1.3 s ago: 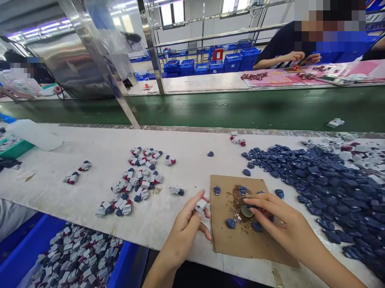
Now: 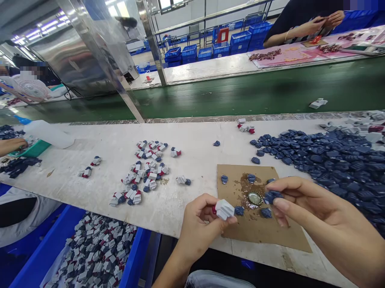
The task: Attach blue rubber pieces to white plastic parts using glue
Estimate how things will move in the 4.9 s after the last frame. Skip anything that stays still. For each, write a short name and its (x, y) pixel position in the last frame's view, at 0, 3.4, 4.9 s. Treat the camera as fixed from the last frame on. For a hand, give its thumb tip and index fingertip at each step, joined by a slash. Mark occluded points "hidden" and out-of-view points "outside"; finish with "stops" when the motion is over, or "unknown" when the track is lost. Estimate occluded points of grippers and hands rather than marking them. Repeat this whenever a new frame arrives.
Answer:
white plastic part with red end: (224, 210) (162, 180) (221, 203)
blue rubber piece: hidden (268, 148) (254, 197)
left hand: (243, 222)/(225, 212) (167, 172)/(161, 171) (231, 203)/(220, 192)
right hand: (268, 197)/(262, 190) (260, 146)/(258, 144) (259, 196)/(253, 203)

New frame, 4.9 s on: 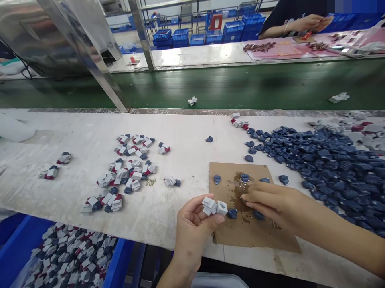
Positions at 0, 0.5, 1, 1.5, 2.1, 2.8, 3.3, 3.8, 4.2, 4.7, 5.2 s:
white plastic part with red end: (214, 207) (226, 222) (232, 234) (225, 220) (171, 193) (170, 179) stops
white plastic part with red end: (192, 101) (192, 101) (192, 101) (192, 101) (192, 101) (180, 160) (249, 264) (226, 231) (215, 229) (230, 233) (237, 237)
blue rubber piece: (245, 197) (237, 217) (244, 239) (240, 219) (176, 184) stops
blue rubber piece: hidden hidden hidden hidden hidden hidden hidden (281, 196) (247, 199) (248, 230) (250, 233)
left hand: (227, 212)/(213, 197) (240, 235)/(230, 216) (237, 243)/(237, 227) (240, 238)/(231, 219) (153, 186)/(154, 181) (171, 202)/(164, 182) (242, 252)/(229, 231) (230, 230)/(217, 222) (228, 234)/(205, 227) (248, 247)/(221, 233) (255, 252)/(225, 235)
right hand: (253, 199)/(246, 206) (240, 221)/(243, 226) (238, 234)/(249, 245) (231, 192)/(227, 205) (144, 116)/(148, 124) (186, 165)/(179, 151) (286, 178)/(270, 169) (278, 196)/(268, 192) (253, 198)/(249, 205) (246, 231)/(249, 233) (248, 235)/(262, 245)

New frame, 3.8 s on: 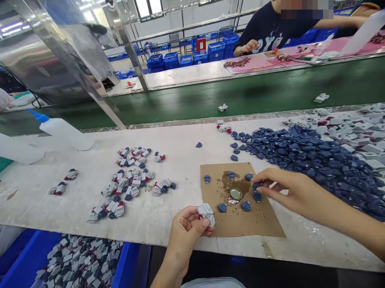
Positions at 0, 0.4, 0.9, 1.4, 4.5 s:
white plastic part with red end: (206, 214) (204, 217) (217, 220) (220, 224) hidden
white plastic part with red end: (223, 107) (223, 107) (223, 107) (223, 107) (174, 172)
blue rubber piece: (257, 186) (232, 192) (225, 212) (225, 213) hidden
left hand: (213, 216)/(206, 215) (211, 219)/(197, 219) (226, 225)/(208, 220) (230, 228)/(210, 221) (179, 176)/(172, 164)
right hand: (257, 186)/(250, 185) (238, 191)/(237, 198) (225, 214)/(229, 216) (226, 216)/(238, 223) (234, 153)/(231, 154)

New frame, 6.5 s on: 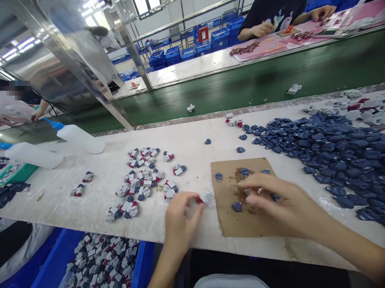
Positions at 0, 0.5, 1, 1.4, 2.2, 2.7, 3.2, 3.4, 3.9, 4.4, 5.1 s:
white plastic part with red end: (206, 199) (169, 201) stops
white plastic part with red end: (191, 108) (191, 108) (184, 108) (183, 164) (222, 214) (233, 211) (247, 218) (245, 213) (250, 224) (219, 205) (230, 221)
blue rubber piece: (199, 203) (176, 201) stops
blue rubber piece: hidden hidden hidden hidden (257, 191) (262, 203) (256, 202) (253, 202) (259, 209) (254, 213) (245, 219)
left hand: (203, 205)/(201, 202) (186, 110)/(180, 100) (189, 112)/(186, 111) (197, 169)/(192, 163) (230, 211)/(223, 202) (241, 211)/(236, 203) (261, 226)/(252, 208) (258, 221)/(249, 202) (260, 231)/(252, 212) (229, 206)/(225, 200) (243, 227)/(230, 218)

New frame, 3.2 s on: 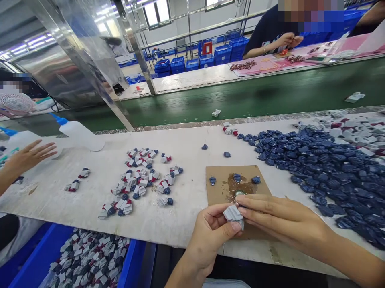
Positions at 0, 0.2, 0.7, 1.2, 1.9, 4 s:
white plastic part with red end: (233, 215) (231, 211) (236, 222) (209, 203) (217, 217) hidden
white plastic part with red end: (216, 113) (216, 113) (216, 113) (216, 113) (216, 113) (156, 115)
blue rubber piece: (243, 203) (241, 203) (247, 212) (242, 214) (233, 218) hidden
left hand: (246, 224)/(240, 209) (243, 220)/(237, 204) (246, 230)/(239, 213) (219, 206)/(217, 201) (230, 225)/(219, 217) (162, 113)/(160, 113)
right hand: (258, 219)/(241, 211) (245, 211)/(235, 210) (246, 208)/(242, 206) (242, 192)/(246, 204) (232, 221)/(238, 227) (259, 163)/(249, 162)

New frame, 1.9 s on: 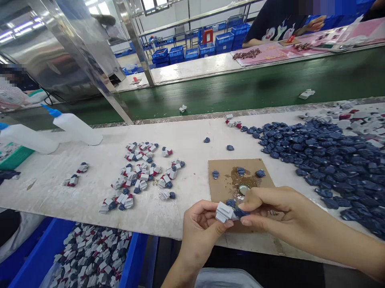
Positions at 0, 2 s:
white plastic part with red end: (183, 109) (155, 104)
left hand: (237, 220)/(225, 212) (162, 105)/(159, 105)
right hand: (239, 216)/(245, 222) (265, 156)/(253, 155)

